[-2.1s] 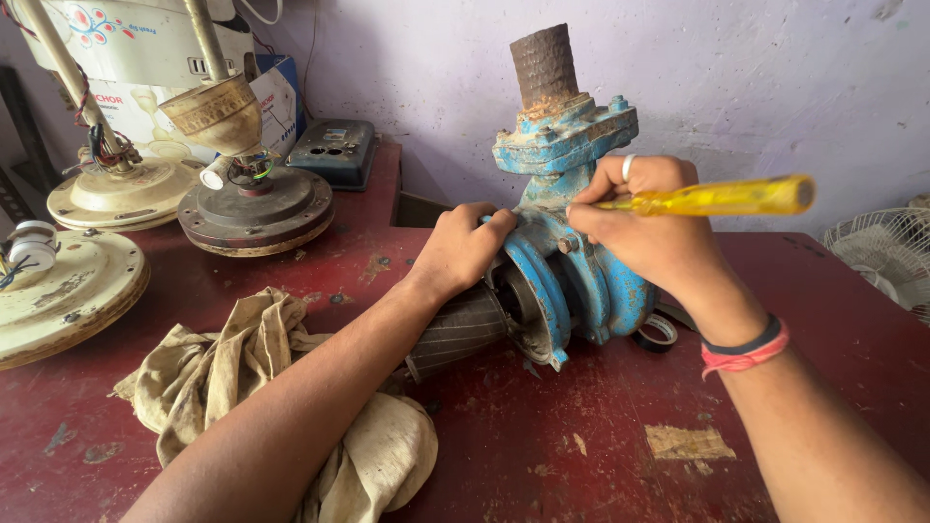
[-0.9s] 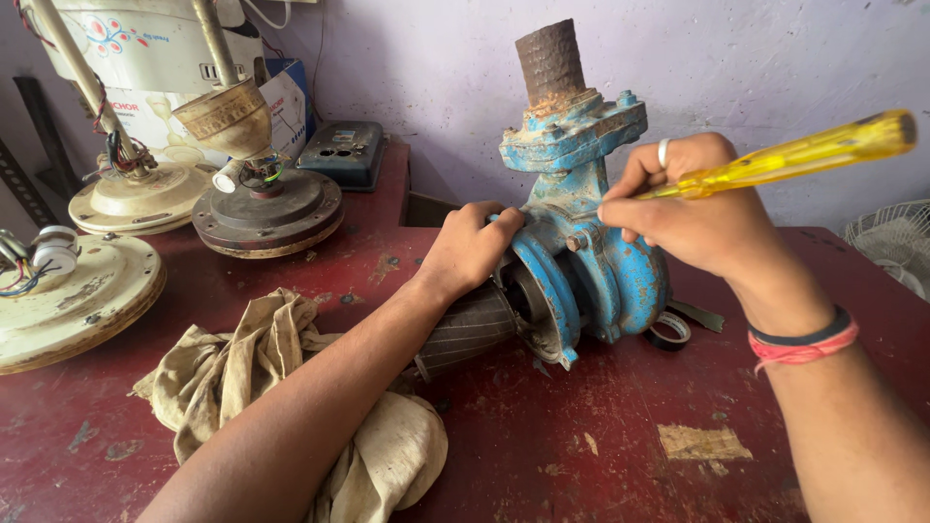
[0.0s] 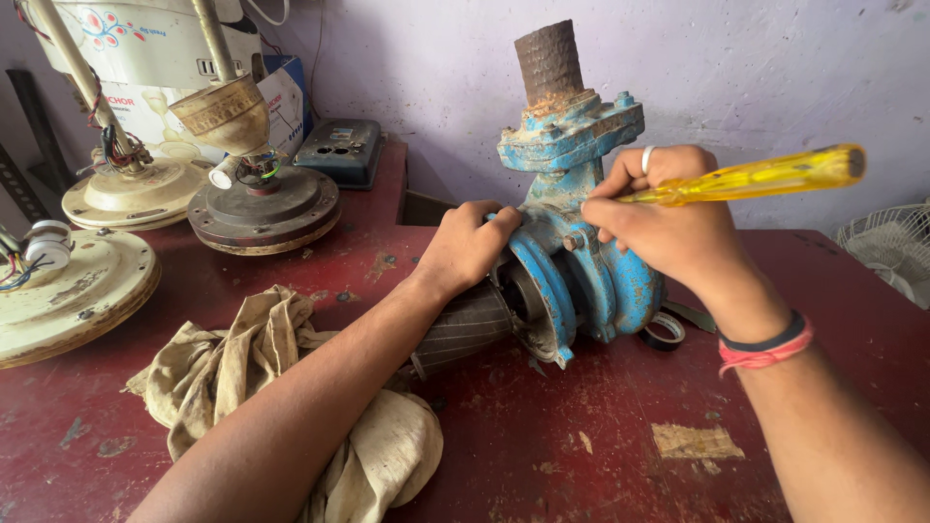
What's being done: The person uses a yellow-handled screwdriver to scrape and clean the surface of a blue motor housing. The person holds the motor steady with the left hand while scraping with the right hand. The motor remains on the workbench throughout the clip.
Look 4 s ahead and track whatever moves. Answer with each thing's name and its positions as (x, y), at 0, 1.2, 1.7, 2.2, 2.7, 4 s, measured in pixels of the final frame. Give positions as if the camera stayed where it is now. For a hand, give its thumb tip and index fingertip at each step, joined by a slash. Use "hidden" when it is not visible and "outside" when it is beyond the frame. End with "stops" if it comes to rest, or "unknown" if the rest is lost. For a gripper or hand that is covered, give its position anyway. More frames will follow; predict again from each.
yellow-handled screwdriver: (705, 190) (726, 179) (681, 194) (726, 190) (713, 189) (697, 188)
right hand: (592, 203)/(604, 209) (615, 203)/(619, 221) (582, 206)/(589, 221) (615, 211)/(625, 231) (590, 201)/(601, 220) (593, 208)/(605, 230)

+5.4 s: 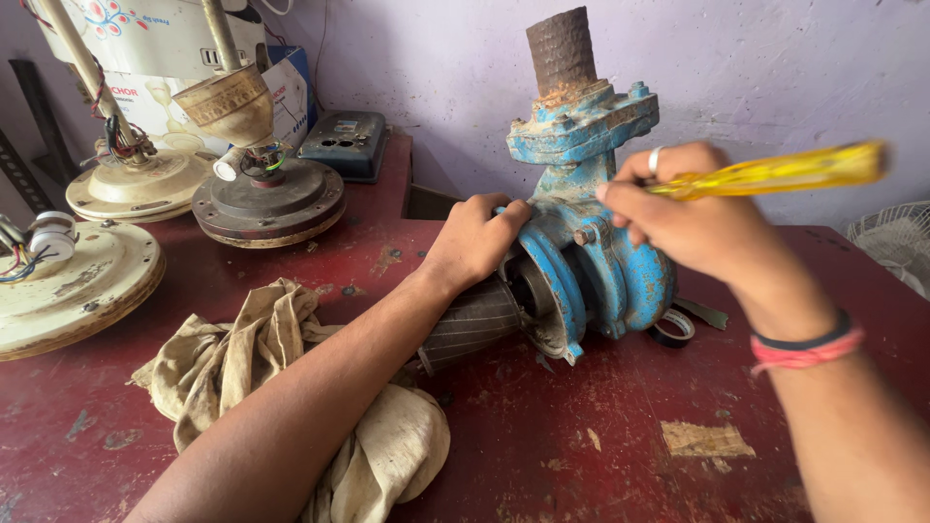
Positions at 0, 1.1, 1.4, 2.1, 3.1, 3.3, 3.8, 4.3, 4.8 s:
yellow-handled screwdriver: (712, 183) (703, 190) (720, 179) (705, 196) (727, 216) (734, 201) (714, 287) (755, 321) (765, 314)
blue motor pump housing: (577, 221) (576, 221) (576, 222) (579, 223) (576, 214) (576, 215) (589, 220) stops
left hand: (520, 202)/(515, 214) (520, 202)/(515, 216) (519, 202)/(515, 212) (522, 204)/(515, 213) (540, 221)/(512, 218) (540, 222)/(507, 222) (555, 232)/(518, 222) (562, 242)/(528, 226) (556, 232)/(532, 217)
right hand: (603, 189)/(614, 209) (598, 184)/(613, 202) (603, 190)/(617, 207) (601, 195)/(610, 211) (611, 194)/(615, 209) (625, 205)/(629, 214) (617, 230)/(624, 240) (650, 248)/(655, 267) (662, 248)/(666, 268)

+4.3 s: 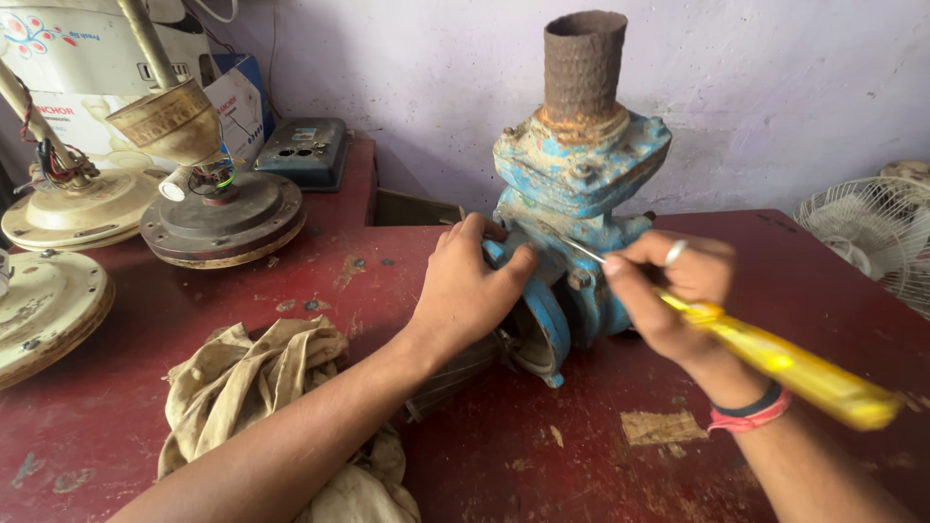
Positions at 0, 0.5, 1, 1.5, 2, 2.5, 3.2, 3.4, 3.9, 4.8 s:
yellow-handled screwdriver: (715, 321) (724, 313) (682, 306) (704, 314) (715, 324) (671, 313) (728, 307) (697, 315) (708, 295) (696, 290)
right hand: (613, 256)/(620, 273) (625, 254)/(631, 273) (606, 250)/(608, 258) (609, 252)/(614, 262) (604, 251)/(610, 266) (600, 251)/(604, 255) (611, 243)/(617, 260) (608, 251)/(617, 266) (625, 240)/(627, 250) (615, 243)/(612, 244)

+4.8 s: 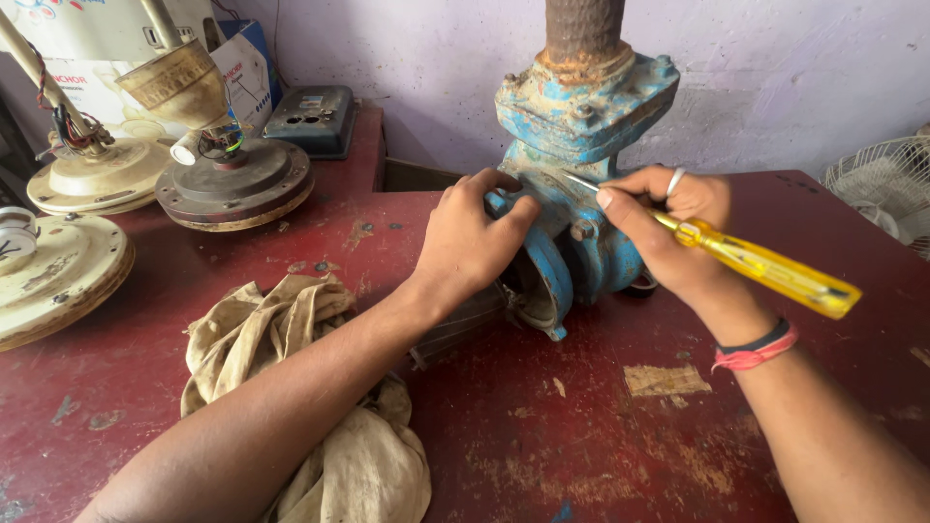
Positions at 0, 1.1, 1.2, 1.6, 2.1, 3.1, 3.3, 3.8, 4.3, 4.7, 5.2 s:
yellow-handled screwdriver: (703, 240) (738, 254) (694, 258) (742, 248) (715, 252) (724, 269) (752, 261) (726, 266) (705, 256) (737, 251) (706, 261)
right hand: (620, 194)/(618, 196) (621, 196)/(624, 212) (618, 198)/(622, 209) (624, 195)/(632, 218) (620, 194)/(626, 212) (631, 197)/(645, 219) (635, 196)/(647, 219) (623, 202)/(638, 224) (616, 192)/(627, 210) stops

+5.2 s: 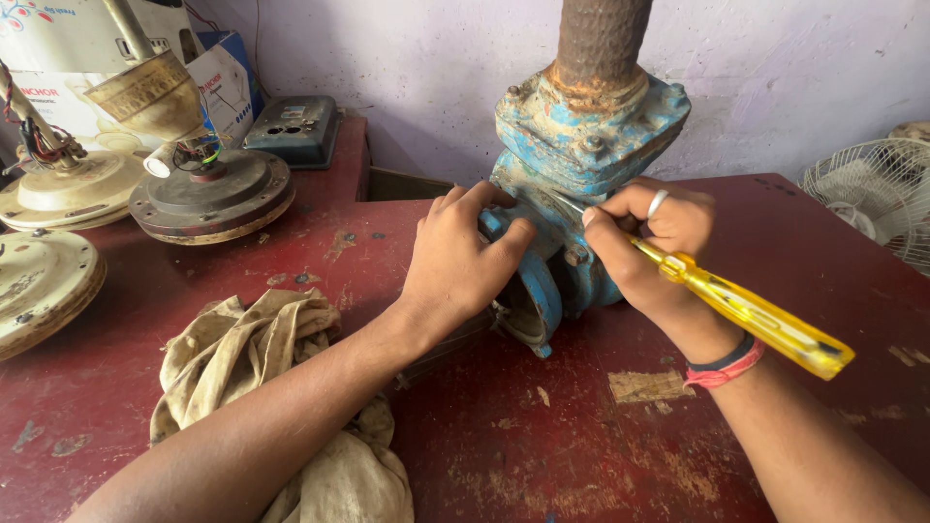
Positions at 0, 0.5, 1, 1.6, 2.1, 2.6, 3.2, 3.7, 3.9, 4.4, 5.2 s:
yellow-handled screwdriver: (692, 276) (707, 274) (855, 227) (752, 278) (660, 346) (712, 254) (730, 226) (720, 230) (739, 228) (702, 273) (699, 274)
blue motor pump housing: (570, 202) (571, 203) (565, 200) (558, 195) (553, 196) (556, 195) (550, 194) (557, 196) stops
left hand: (522, 226)/(506, 203) (523, 227)/(506, 202) (521, 218)/(503, 196) (514, 216)/(497, 198) (510, 210)/(493, 200) (510, 210)/(492, 204) (506, 208)/(492, 204) (508, 210)/(493, 203) (509, 212)/(494, 200) (513, 215)/(495, 199) (517, 219)/(499, 201)
right hand: (603, 210)/(615, 229) (603, 204)/(611, 228) (814, 154)/(798, 165) (698, 174)/(718, 169) (583, 247)/(589, 244) (606, 208)/(611, 202) (623, 201)/(626, 193) (609, 203)/(611, 197) (606, 206)/(606, 203) (591, 215)/(598, 216) (610, 214)/(614, 214)

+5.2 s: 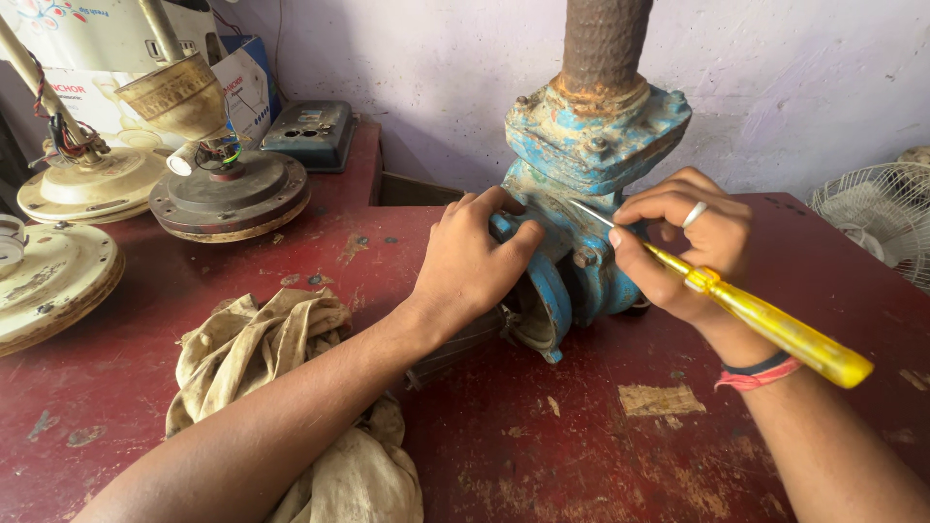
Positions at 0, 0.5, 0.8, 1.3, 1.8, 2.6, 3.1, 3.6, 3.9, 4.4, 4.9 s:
yellow-handled screwdriver: (712, 288) (742, 262) (718, 268) (753, 259) (729, 284) (709, 286) (694, 289) (723, 291) (716, 293) (674, 296) (680, 303)
right hand: (624, 226)/(628, 226) (637, 219)/(634, 215) (624, 225)/(621, 213) (625, 214)/(624, 221) (617, 226)/(617, 232) (618, 226)/(615, 234) (604, 233)/(606, 219) (602, 229)/(603, 230) (604, 229)/(614, 239) (598, 222)/(602, 226) (593, 224)/(597, 234)

